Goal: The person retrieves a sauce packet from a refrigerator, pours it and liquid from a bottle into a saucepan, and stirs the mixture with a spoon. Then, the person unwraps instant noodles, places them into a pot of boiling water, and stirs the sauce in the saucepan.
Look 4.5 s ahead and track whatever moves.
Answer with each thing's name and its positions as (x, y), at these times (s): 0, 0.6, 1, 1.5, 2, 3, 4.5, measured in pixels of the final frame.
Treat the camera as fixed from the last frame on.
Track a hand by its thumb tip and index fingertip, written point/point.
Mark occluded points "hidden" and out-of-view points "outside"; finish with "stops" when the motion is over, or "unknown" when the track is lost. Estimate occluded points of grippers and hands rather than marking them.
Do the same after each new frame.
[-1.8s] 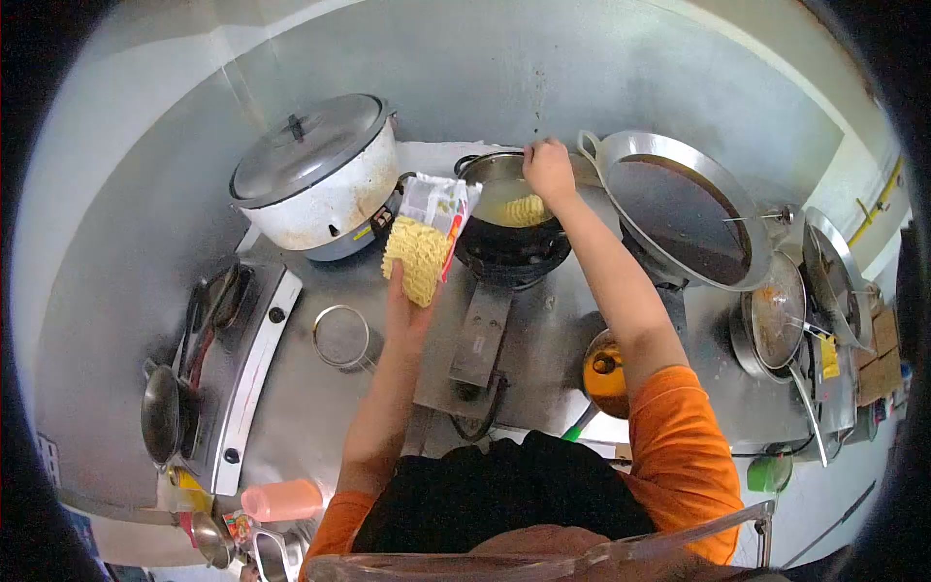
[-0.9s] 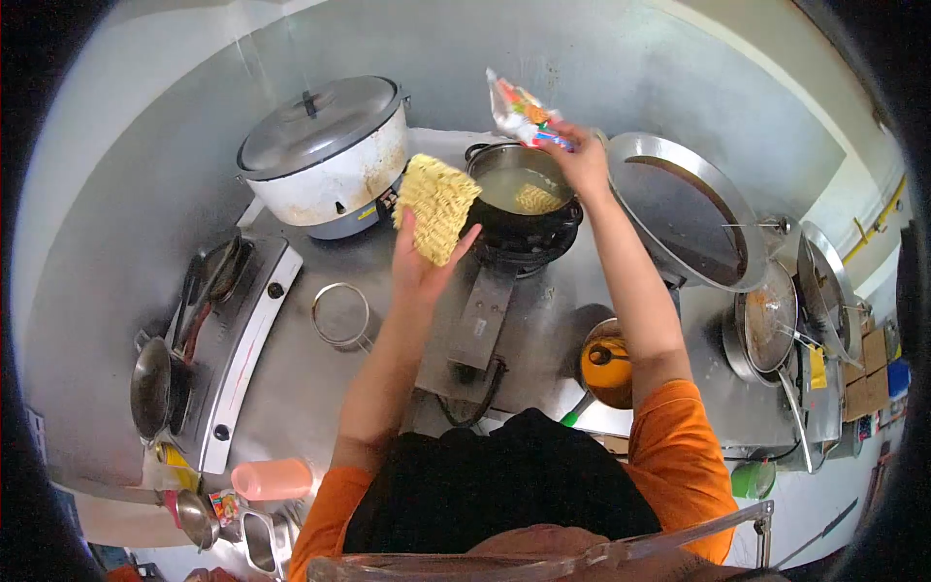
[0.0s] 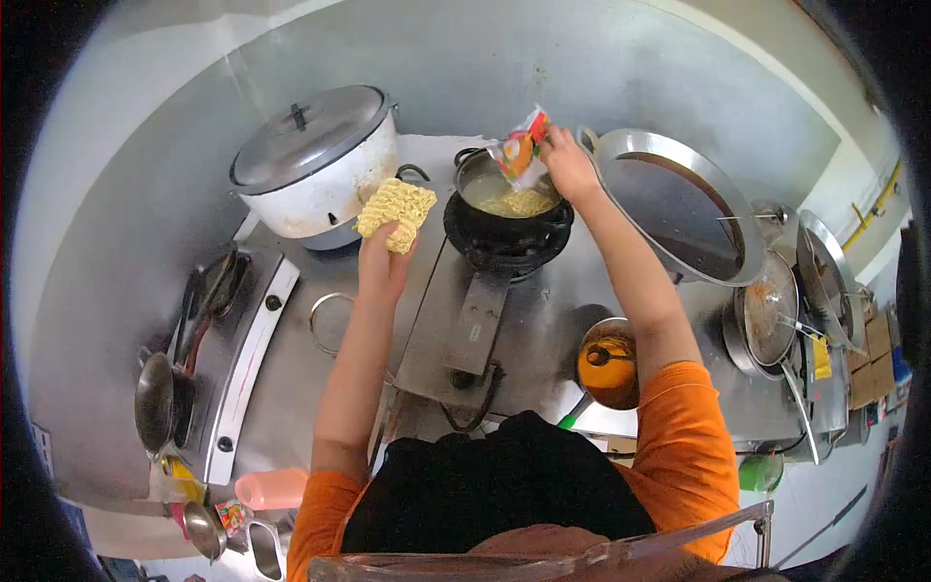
yellow instant noodle block: (396, 212) (496, 202) stops
red and white noodle packet: (521, 150) (598, 158) (553, 157) (344, 378) (312, 476) stops
left hand: (395, 221)/(390, 206) (491, 170)/(495, 160) (499, 169)/(494, 146) (369, 396)/(319, 362) (334, 494)/(299, 472) stops
right hand: (551, 162)/(546, 146) (619, 186)/(633, 170) (601, 182)/(598, 169) (436, 401)/(426, 399) (458, 380)/(452, 386) stops

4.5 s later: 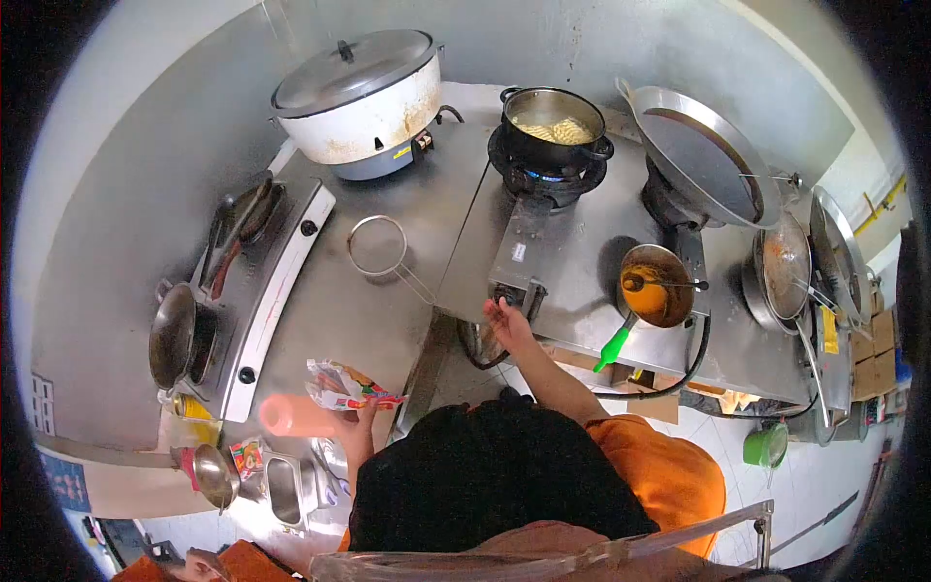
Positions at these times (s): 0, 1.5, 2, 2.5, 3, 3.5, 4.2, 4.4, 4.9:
red and white noodle packet: (349, 387) (218, 504) hidden hidden hidden hidden hidden hidden hidden
dark stirring spoon: (653, 282) (653, 282) (653, 282) (653, 282) (653, 283) (658, 280) (654, 279) (642, 303) (654, 301)
left hand: (374, 404)/(331, 383) (245, 510)/(214, 523) (242, 455)/(210, 439) (249, 448)/(244, 430) (628, 321)/(632, 343) (626, 332)/(625, 343) (614, 332)/(615, 344) (608, 334)/(612, 348) (525, 307)/(514, 319)
right hand: (504, 299)/(494, 301) (397, 401)/(399, 403) (454, 388)/(454, 388) (650, 361)/(647, 357) (673, 285)/(671, 284) (672, 285)/(671, 285) (666, 283)/(668, 285) (662, 303)/(662, 304) (670, 297)/(670, 298)

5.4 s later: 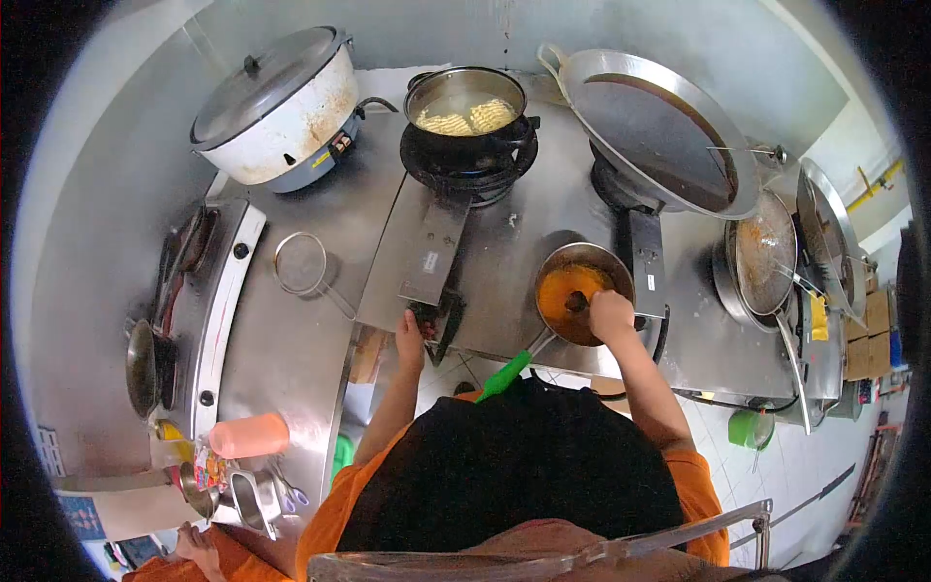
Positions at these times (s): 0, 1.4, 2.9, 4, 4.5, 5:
dark stirring spoon: (582, 303) (582, 300) (597, 300) (580, 324) (592, 323) (599, 301)
left hand: (408, 311)/(421, 317) (407, 311)/(422, 316) (527, 368)/(527, 367) (534, 371)/(534, 370) (529, 362)/(532, 368) (532, 361)/(536, 365)

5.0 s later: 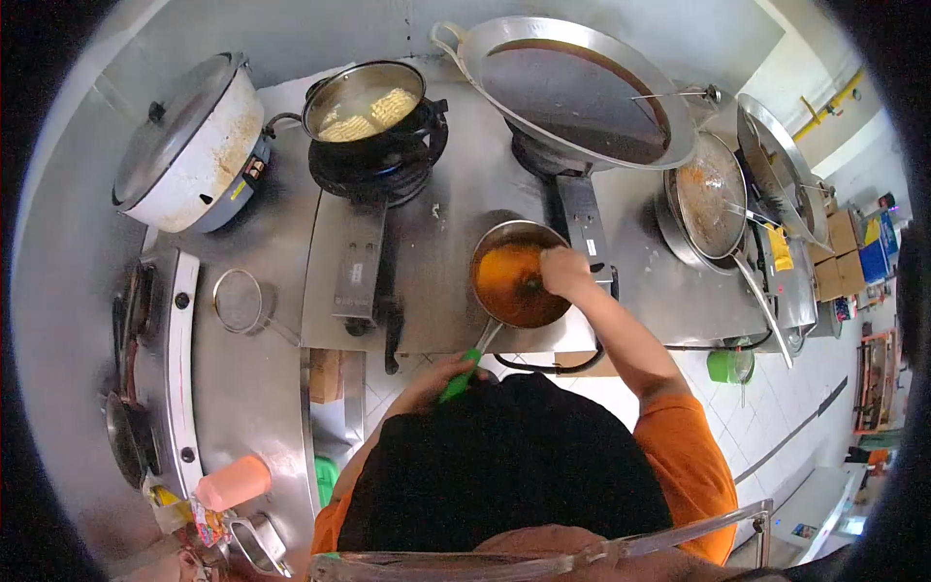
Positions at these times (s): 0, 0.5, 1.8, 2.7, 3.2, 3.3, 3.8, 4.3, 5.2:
left hand: (472, 359)/(479, 361) (471, 354)/(476, 358) (448, 345)/(457, 357) (466, 351)/(473, 355) (465, 366)/(470, 364) (466, 369)/(470, 366) (475, 366)/(479, 375) stops
right hand: (551, 275)/(551, 273) (553, 287)/(554, 287) (498, 281)/(500, 275) (514, 277)/(514, 272) (518, 276)/(520, 267) (529, 282)/(529, 278) (536, 268)/(538, 268) (524, 265)/(526, 265) (509, 258)/(512, 259)

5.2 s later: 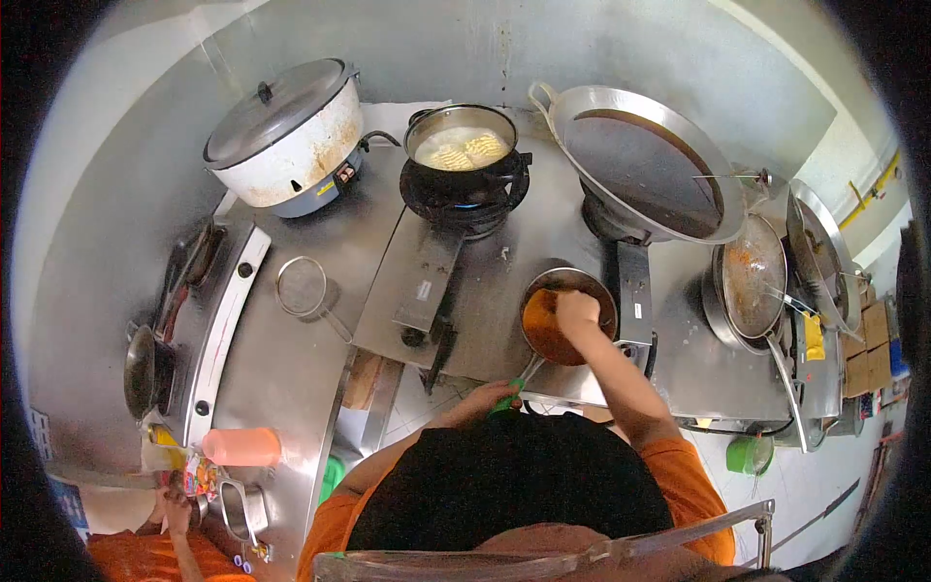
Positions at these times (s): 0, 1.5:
left hand: (521, 387)/(520, 399) (454, 354)/(448, 353)

